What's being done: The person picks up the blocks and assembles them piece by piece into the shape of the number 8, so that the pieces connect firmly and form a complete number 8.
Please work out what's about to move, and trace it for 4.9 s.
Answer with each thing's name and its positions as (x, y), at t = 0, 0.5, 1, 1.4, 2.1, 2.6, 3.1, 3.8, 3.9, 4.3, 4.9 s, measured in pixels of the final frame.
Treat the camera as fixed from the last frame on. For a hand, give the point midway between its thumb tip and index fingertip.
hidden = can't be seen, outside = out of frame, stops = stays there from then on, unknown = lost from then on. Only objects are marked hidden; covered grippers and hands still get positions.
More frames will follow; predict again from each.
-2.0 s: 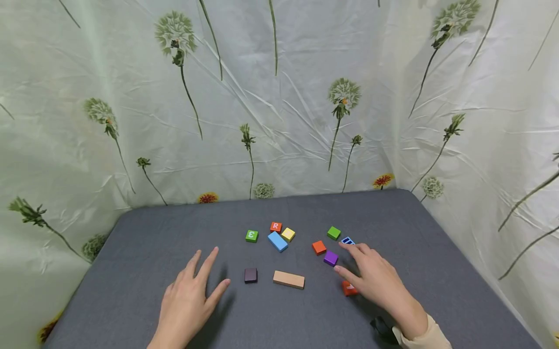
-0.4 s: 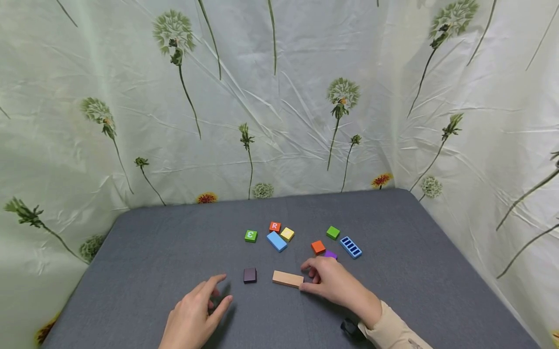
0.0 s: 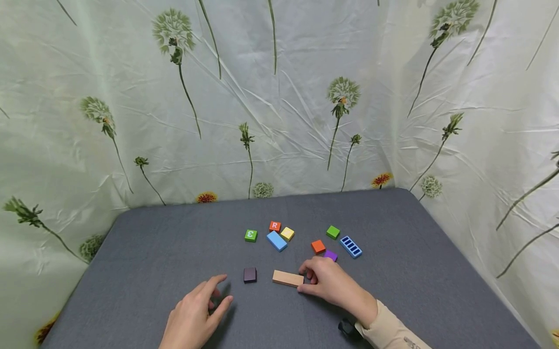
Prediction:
dark purple square block: (250, 274) (250, 274) (250, 274) (250, 274) (250, 274) (250, 274) (250, 274) (261, 275) stops
left hand: (228, 290) (228, 290) (228, 286) (231, 284) (238, 280) (240, 280) (243, 281) (254, 280) (255, 280) stops

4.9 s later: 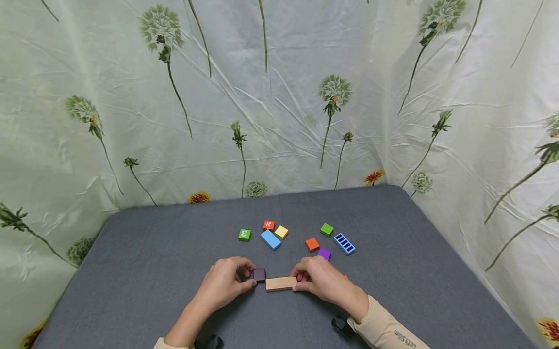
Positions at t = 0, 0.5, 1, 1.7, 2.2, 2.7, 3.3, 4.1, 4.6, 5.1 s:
plain orange square block: (312, 244) (312, 244) (312, 244) (312, 244) (312, 244) (312, 244) (312, 245) (309, 247) (306, 252) (303, 259)
right hand: (292, 287) (291, 288) (291, 288) (294, 281) (309, 259) (312, 250) (312, 246) (309, 250) (306, 254) (303, 261)

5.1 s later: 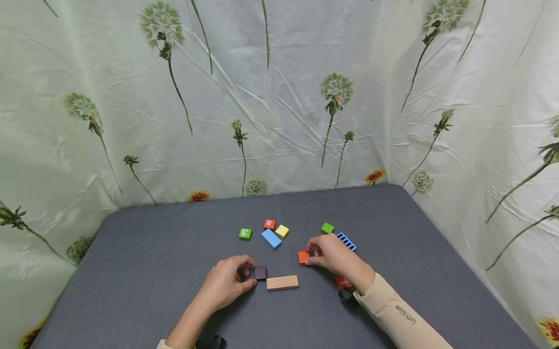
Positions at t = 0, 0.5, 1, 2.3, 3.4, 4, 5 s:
left hand: (253, 280) (254, 280) (254, 279) (254, 279) (254, 280) (241, 264) (240, 236)
right hand: (304, 260) (302, 265) (302, 269) stops

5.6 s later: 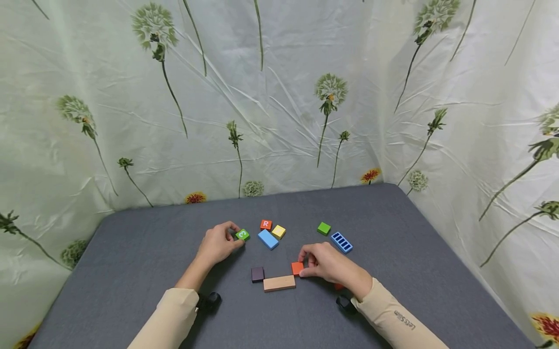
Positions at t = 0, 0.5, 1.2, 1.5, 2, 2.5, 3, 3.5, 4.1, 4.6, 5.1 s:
green block with white number 3: (242, 236) (239, 240) (236, 243) (237, 244) (238, 249) (238, 250) (243, 261) (252, 289) (258, 298) stops
left hand: (237, 238) (235, 243) (234, 243) (235, 246) (235, 252) (233, 254) (238, 267) (247, 297) (253, 306) stops

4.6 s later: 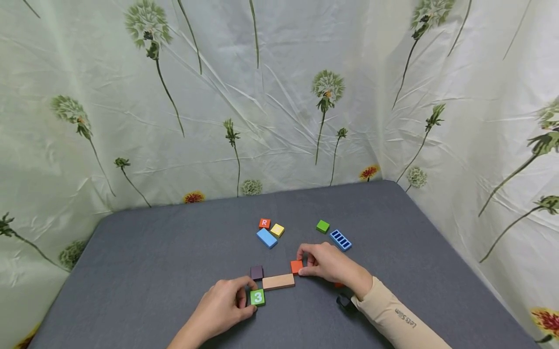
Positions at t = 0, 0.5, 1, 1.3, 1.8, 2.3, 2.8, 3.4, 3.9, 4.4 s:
right hand: (298, 270) (297, 269) (297, 269) (297, 269) (297, 269) (298, 270) (298, 268) (287, 240) (280, 234) (278, 234)

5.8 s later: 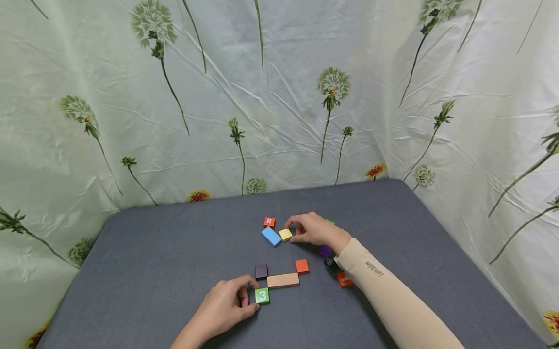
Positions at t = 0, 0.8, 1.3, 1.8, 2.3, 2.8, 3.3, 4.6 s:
yellow square block: (286, 234) (288, 236) (293, 238) (298, 247) (305, 259) (307, 272) (308, 283) (307, 288)
right hand: (286, 236) (289, 238) (294, 241) (301, 250) (307, 264) (310, 277) (311, 288) (309, 295)

